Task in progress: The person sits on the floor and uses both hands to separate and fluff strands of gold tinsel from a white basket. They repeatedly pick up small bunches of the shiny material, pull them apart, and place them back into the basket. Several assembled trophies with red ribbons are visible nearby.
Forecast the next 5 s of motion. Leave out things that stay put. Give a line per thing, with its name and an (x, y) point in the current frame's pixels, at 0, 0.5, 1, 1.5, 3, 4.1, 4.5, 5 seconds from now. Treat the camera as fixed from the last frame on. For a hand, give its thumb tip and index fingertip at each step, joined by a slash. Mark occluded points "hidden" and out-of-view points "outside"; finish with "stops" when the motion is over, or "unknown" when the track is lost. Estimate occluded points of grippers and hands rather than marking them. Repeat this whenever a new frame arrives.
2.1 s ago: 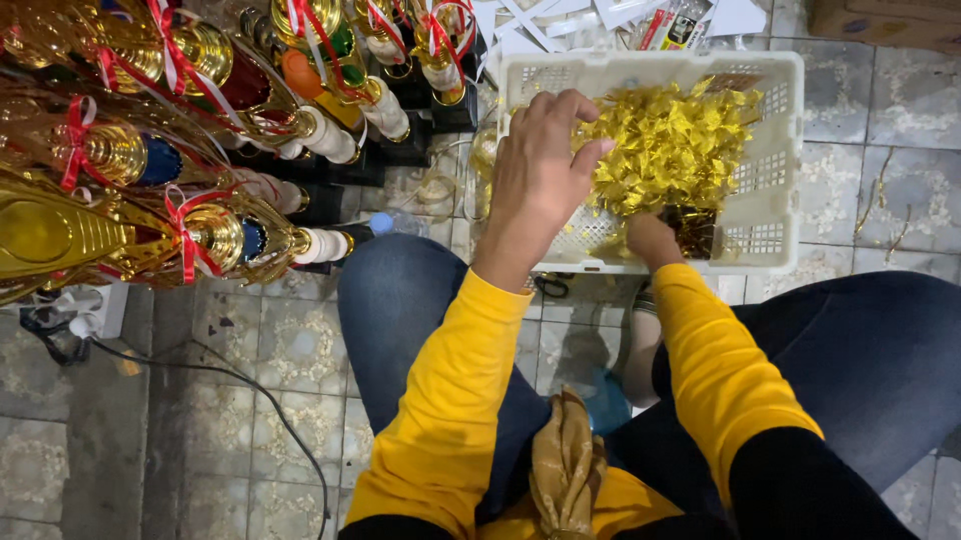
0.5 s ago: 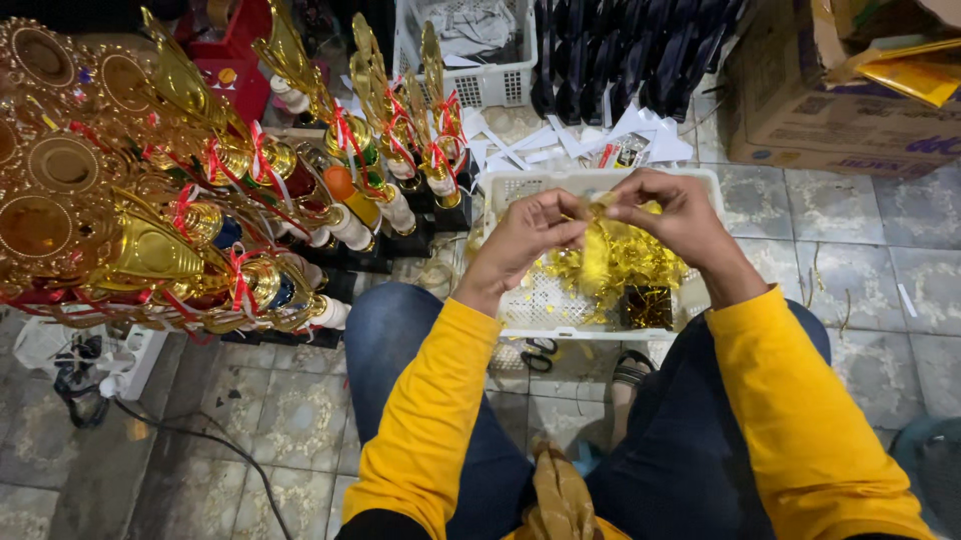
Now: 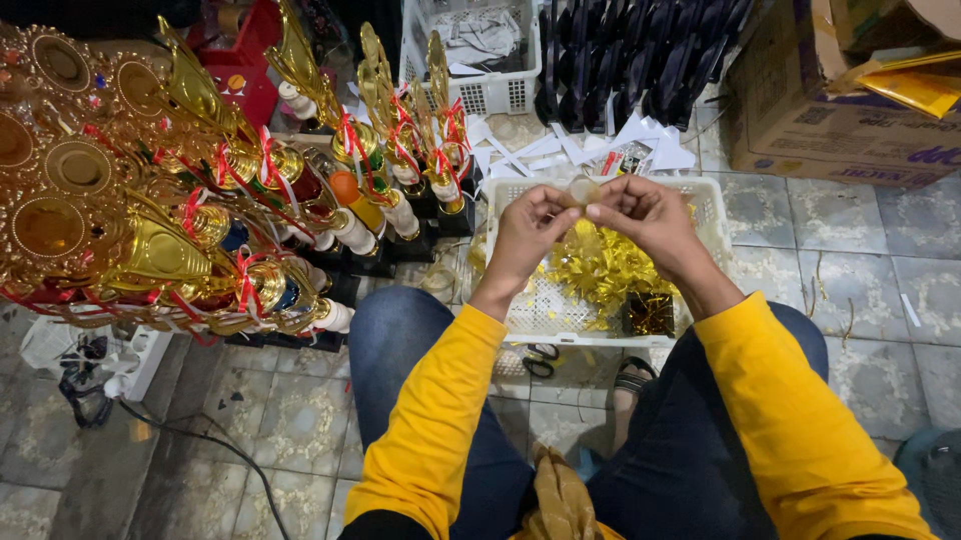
short gold ribbon for a bow: (583, 204) (588, 197) (579, 192) (577, 191) (573, 215) (571, 213) (573, 203) (566, 218)
gold twist tie: hidden hidden hidden hidden hidden (642, 208) (617, 189) (576, 218)
left hand: (581, 208)/(575, 199) (594, 234)/(581, 212) (591, 227)/(581, 215) (590, 220)/(581, 221) (584, 223)/(573, 219) (577, 225)/(567, 220) stops
right hand: (589, 214)/(595, 198) (595, 217)/(609, 166) (590, 219)/(605, 161) (593, 218)/(601, 163) (659, 300)/(658, 297) (644, 207)/(645, 212) (609, 202)/(620, 194) (583, 218)/(586, 221)

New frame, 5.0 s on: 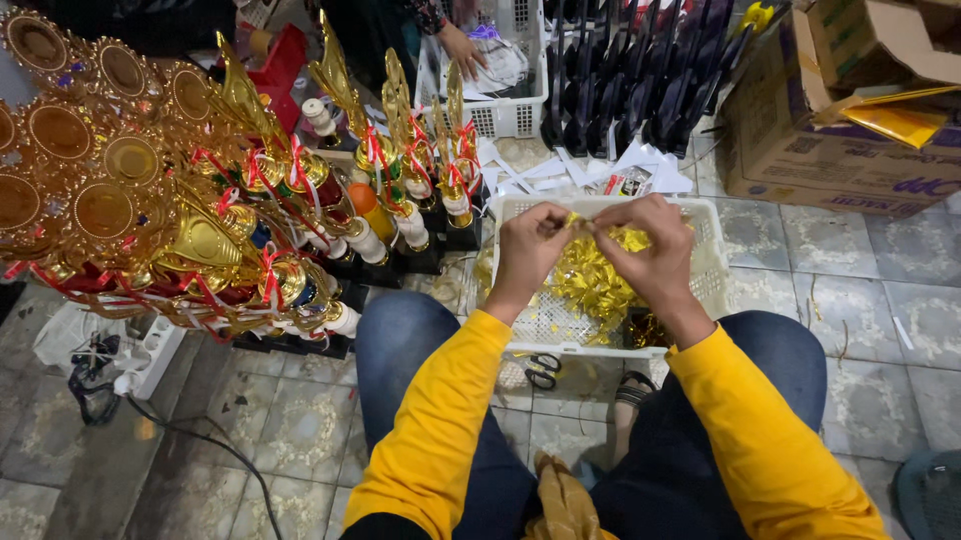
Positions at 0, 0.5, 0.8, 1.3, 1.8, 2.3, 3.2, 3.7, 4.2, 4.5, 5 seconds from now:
short gold ribbon for a bow: (578, 225) (568, 222) (586, 215) (581, 221) (579, 222) (584, 241) (598, 226) (588, 222) (604, 225) (606, 237) (592, 243)
left hand: (586, 225)/(575, 223) (578, 227)/(573, 208) (581, 216)/(577, 202) (584, 221)/(582, 208) (581, 223)/(580, 215) (578, 254)/(574, 241) (591, 237)/(592, 228) (582, 231)/(575, 238) (594, 241)/(598, 235) (592, 236)/(592, 213) (585, 246)/(594, 238)
right hand: (594, 224)/(597, 226) (580, 244)/(573, 237) (579, 234)/(596, 228) (582, 240)/(586, 231) (606, 234)/(591, 227) (595, 244)/(600, 237) (605, 248)/(599, 245) (596, 233)/(592, 235) (610, 245)/(606, 243) stops

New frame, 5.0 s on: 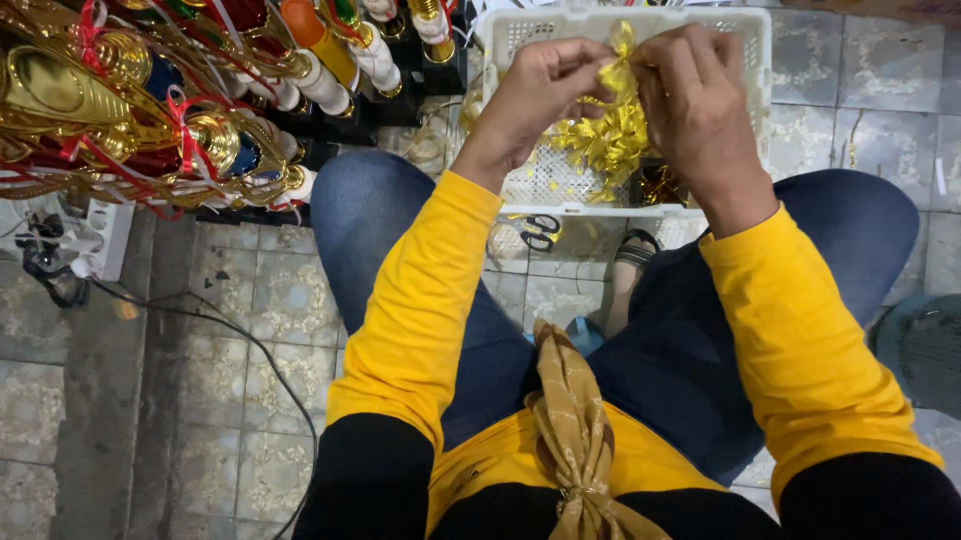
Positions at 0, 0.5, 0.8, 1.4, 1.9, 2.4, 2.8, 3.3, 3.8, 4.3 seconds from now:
short gold ribbon for a bow: (620, 63) (627, 65) (607, 109) hidden hidden hidden hidden hidden hidden (584, 36)
long gold ribbon strip: hidden hidden hidden (577, 250) (596, 172) (559, 271) (564, 285) stops
left hand: (608, 70)/(621, 57) (612, 73)/(617, 76) (588, 122)/(596, 50) (555, 131)/(566, 99) (602, 131)/(601, 137) (550, 117)/(541, 95) (528, 122)/(514, 115) (541, 50)/(525, 35) (537, 20)/(533, 9) (590, 52)/(568, 11)
right hand: (642, 54)/(642, 61) (629, 76)/(631, 82) (625, 110)/(613, 95) (577, 248)/(582, 249) (632, 156)/(610, 161) (561, 229)/(547, 228) (582, 216)/(567, 203) (554, 199)/(541, 178) (534, 107)/(538, 110) (596, 38)/(602, 35)

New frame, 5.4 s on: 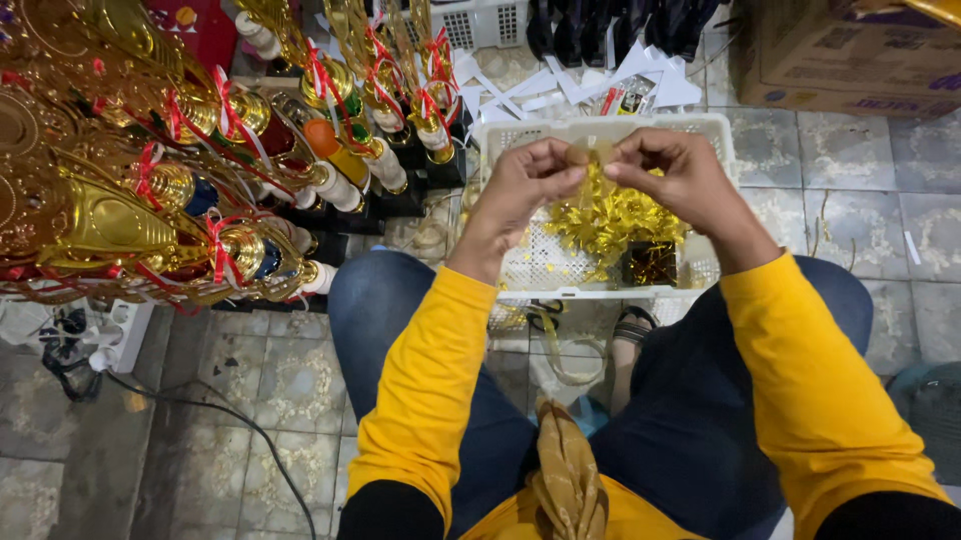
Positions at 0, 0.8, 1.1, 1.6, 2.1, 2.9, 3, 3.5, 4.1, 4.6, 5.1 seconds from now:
short gold ribbon for a bow: (595, 162) (593, 136) (593, 137) (588, 133) (594, 148) (584, 163) (580, 163) (573, 155) (583, 112) (616, 108) (619, 108)
gold twist tie: hidden hidden hidden hidden hidden hidden hidden hidden (679, 141) (605, 84) (624, 119)
left hand: (585, 172)/(585, 157) (595, 164)/(580, 154) (601, 168)/(589, 153) (600, 159)/(590, 144) (602, 172)/(574, 136) (600, 176)/(586, 166) (596, 175)/(583, 165) (590, 165)/(573, 157) (591, 119)/(575, 114) (603, 105)/(605, 104) (604, 109)/(606, 116)
right hand: (608, 175)/(607, 164) (585, 182)/(596, 144) (590, 177)/(600, 154) (597, 173)/(602, 151) (600, 169)/(605, 114) (652, 199)/(650, 199) (657, 228)/(659, 228) (657, 252)/(655, 259) (686, 164)/(694, 146) (635, 117)/(646, 93) (641, 138)/(633, 116)

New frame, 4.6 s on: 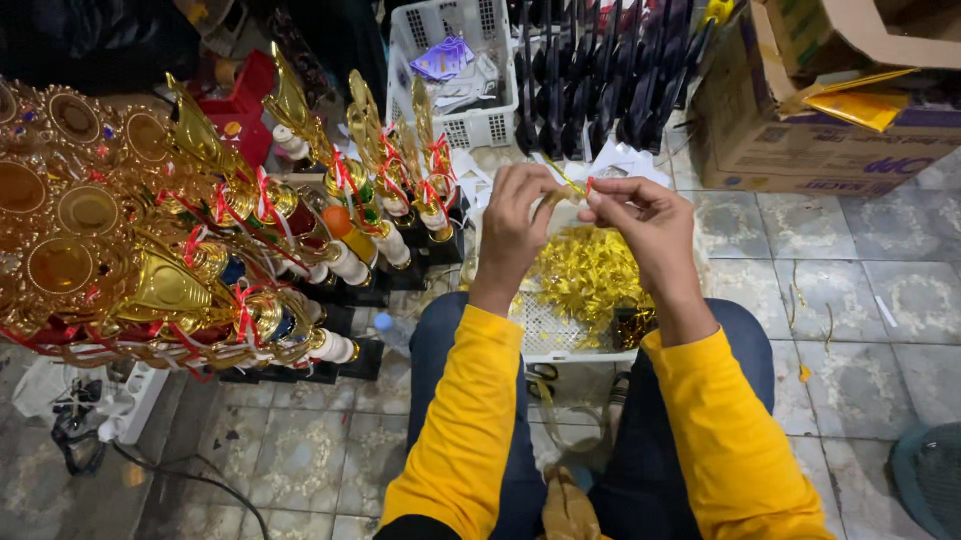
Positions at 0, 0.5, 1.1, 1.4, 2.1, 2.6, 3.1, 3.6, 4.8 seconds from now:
short gold ribbon for a bow: (572, 193) (576, 194) (569, 200) (566, 203) (580, 199) (583, 202) (592, 202) (591, 238) (598, 211)
gold twist tie: (563, 177) (581, 201) (569, 217) (569, 217) (574, 220) (583, 213) (587, 214) hidden hidden
left hand: (562, 191)/(562, 191) (564, 194)/(565, 199) (568, 210)/(558, 194) (569, 210)/(561, 190) (571, 197)/(566, 185) (579, 207)/(576, 207) (590, 209)/(588, 193) (591, 261)/(584, 244) (592, 224)/(589, 215)
right hand: (588, 200)/(595, 182) (595, 216)/(589, 199) (575, 218)/(573, 197) (575, 227)/(570, 195) (579, 229)/(572, 224) (599, 224)/(590, 214) (604, 221)/(596, 211) (606, 239)/(604, 225) (594, 237)/(604, 213)

